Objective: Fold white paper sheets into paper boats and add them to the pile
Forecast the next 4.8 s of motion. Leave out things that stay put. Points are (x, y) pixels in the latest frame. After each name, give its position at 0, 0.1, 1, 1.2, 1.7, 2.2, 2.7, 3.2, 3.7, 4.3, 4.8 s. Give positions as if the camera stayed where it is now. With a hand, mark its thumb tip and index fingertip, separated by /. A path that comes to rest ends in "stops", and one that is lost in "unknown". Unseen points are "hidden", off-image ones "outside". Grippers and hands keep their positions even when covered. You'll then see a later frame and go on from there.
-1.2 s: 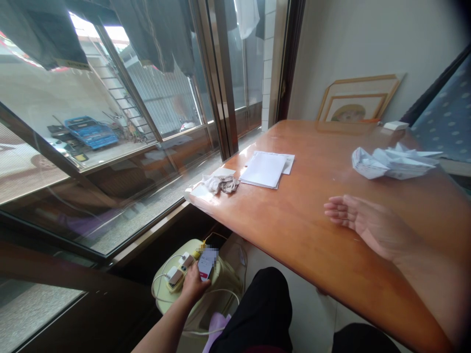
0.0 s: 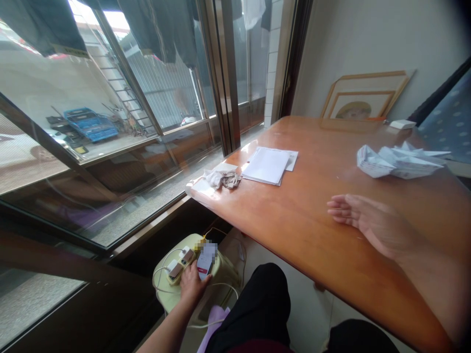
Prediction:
left hand: (208, 274)/(195, 261) (208, 274)/(196, 261) (207, 274)/(194, 265) (207, 274)/(193, 266) (206, 274)/(192, 266) (213, 292)/(210, 283) (224, 291)/(222, 297) (252, 264)/(250, 271) (309, 185)/(304, 189) (289, 180)/(281, 171) (286, 178)/(275, 167)
right hand: (349, 199)/(336, 200) (348, 199)/(337, 201) (348, 200)/(336, 201) (347, 200)/(336, 201) (347, 200)/(336, 201) (343, 202)/(333, 203) (338, 203)/(330, 204) (347, 199)/(340, 213) (347, 201)/(343, 217) (345, 201)/(346, 216) (342, 200)/(345, 215)

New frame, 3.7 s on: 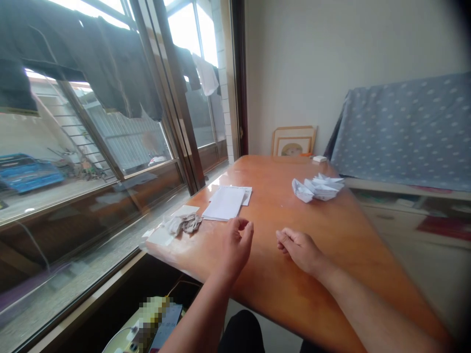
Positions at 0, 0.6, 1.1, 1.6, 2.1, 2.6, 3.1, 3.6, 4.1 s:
left hand: (251, 224)/(250, 227) (245, 216)/(238, 209) (243, 215)/(234, 206) (242, 214)/(236, 211) (239, 214)/(235, 209) (237, 213)/(234, 210) (236, 211)/(234, 212) (232, 208)/(230, 214) (233, 213)/(232, 215)

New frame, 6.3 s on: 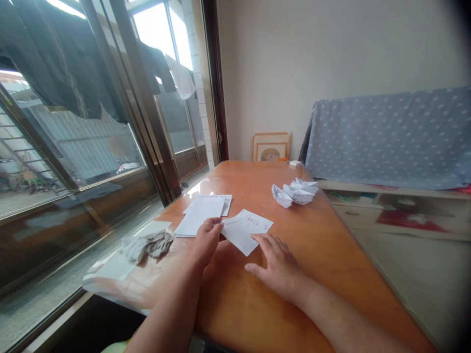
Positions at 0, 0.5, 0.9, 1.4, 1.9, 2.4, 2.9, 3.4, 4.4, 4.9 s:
white paper sheet with red print: (246, 230) (252, 237) (251, 246) (252, 249) (253, 249) (253, 250) (256, 252) (259, 252) (269, 261) (275, 252)
left hand: (224, 223)/(225, 221) (232, 224)/(231, 234) (234, 225)/(238, 227) (240, 232)/(244, 231) (242, 233)/(246, 236) (241, 234)/(246, 237) (247, 236)/(248, 244) (248, 237)/(248, 245) (259, 244)/(258, 260) (249, 232)/(248, 230)
right hand: (252, 264)/(252, 237) (270, 263)/(265, 266) (277, 272)/(270, 272) (281, 274)/(273, 274) (283, 278)/(274, 276) (285, 280)/(274, 274) (288, 281)/(279, 274) (292, 281)/(282, 271) (305, 281)/(302, 284) (295, 261)/(297, 263)

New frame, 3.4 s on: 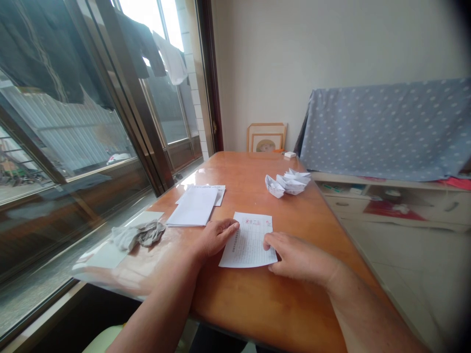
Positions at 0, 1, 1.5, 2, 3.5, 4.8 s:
white paper sheet with red print: (249, 239) (259, 247) (265, 240) (269, 239) stops
left hand: (239, 226)/(239, 234) (248, 231)/(248, 247) (240, 220)/(240, 219) (267, 252)/(274, 244) (265, 254)/(271, 251) (264, 243)/(269, 247)
right hand: (279, 265)/(270, 256) (291, 265)/(289, 267) (283, 247)/(286, 249) unknown

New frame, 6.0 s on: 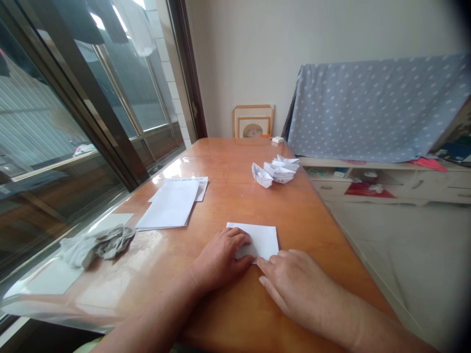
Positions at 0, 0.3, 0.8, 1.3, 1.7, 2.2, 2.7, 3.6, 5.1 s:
left hand: (252, 259)/(253, 248) (247, 259)/(253, 248) (244, 259)/(252, 248) (245, 260)/(251, 249) (237, 253)/(253, 248) (224, 249)/(248, 243) (232, 244)/(247, 240) (231, 245)/(246, 240) (252, 269)/(253, 247)
right hand: (265, 279)/(263, 275) (260, 290)/(259, 274) (276, 292)/(274, 271) (289, 286)/(288, 279) (275, 281)/(264, 271) (263, 279)/(249, 268) (248, 276)/(237, 265) (252, 278)/(240, 266) (262, 244)/(257, 225)

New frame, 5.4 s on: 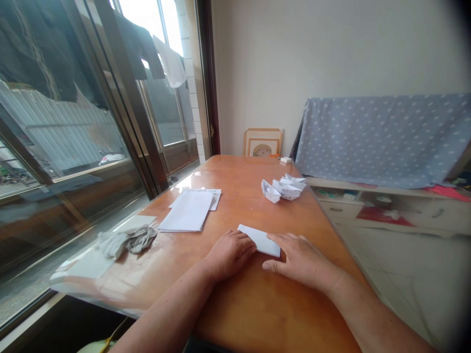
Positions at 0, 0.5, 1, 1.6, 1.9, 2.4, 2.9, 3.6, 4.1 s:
white paper sheet with red print: (260, 241) (259, 230) (258, 237) (260, 245) (261, 244) (258, 245) (255, 246) (255, 244) (255, 242)
left hand: (256, 250)/(254, 256) (247, 238)/(252, 227) (240, 250)/(250, 248) (244, 254)/(248, 256) (248, 249)/(246, 254) (246, 246)/(248, 229) (240, 249)/(243, 231) (251, 270)/(262, 260) (247, 261)/(258, 254)
right hand: (268, 262)/(267, 238) (282, 238)/(277, 238) (275, 256)/(268, 250) (277, 256)/(274, 256) (270, 244)/(271, 242) (268, 242)/(269, 228) (267, 246)/(267, 233) (267, 246)/(265, 245) (268, 246)/(266, 240)

